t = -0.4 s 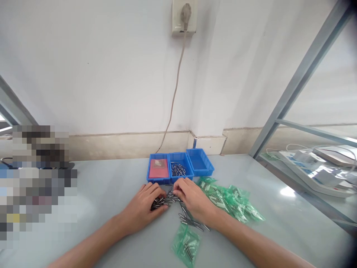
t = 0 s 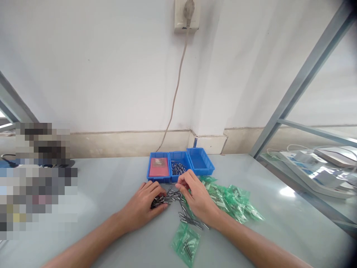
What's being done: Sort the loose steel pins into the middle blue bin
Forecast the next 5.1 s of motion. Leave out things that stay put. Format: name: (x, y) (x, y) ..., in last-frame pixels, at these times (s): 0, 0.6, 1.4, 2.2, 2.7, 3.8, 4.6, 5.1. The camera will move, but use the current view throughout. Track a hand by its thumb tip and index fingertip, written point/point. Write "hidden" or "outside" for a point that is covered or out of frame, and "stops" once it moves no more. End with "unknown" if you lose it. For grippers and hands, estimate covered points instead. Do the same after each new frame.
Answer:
small steel pin: (175, 185) (175, 183) (180, 178) (182, 175) (184, 172) hidden hidden hidden
small steel pin: hidden hidden hidden hidden hidden hidden (173, 186) (176, 178)
right hand: (179, 182)/(180, 187) (178, 181)/(183, 183) (183, 175)/(180, 187) (181, 176)/(181, 182) (185, 172)/(189, 183) (176, 194)/(176, 196) (176, 186)/(176, 191) (180, 179)/(177, 183)

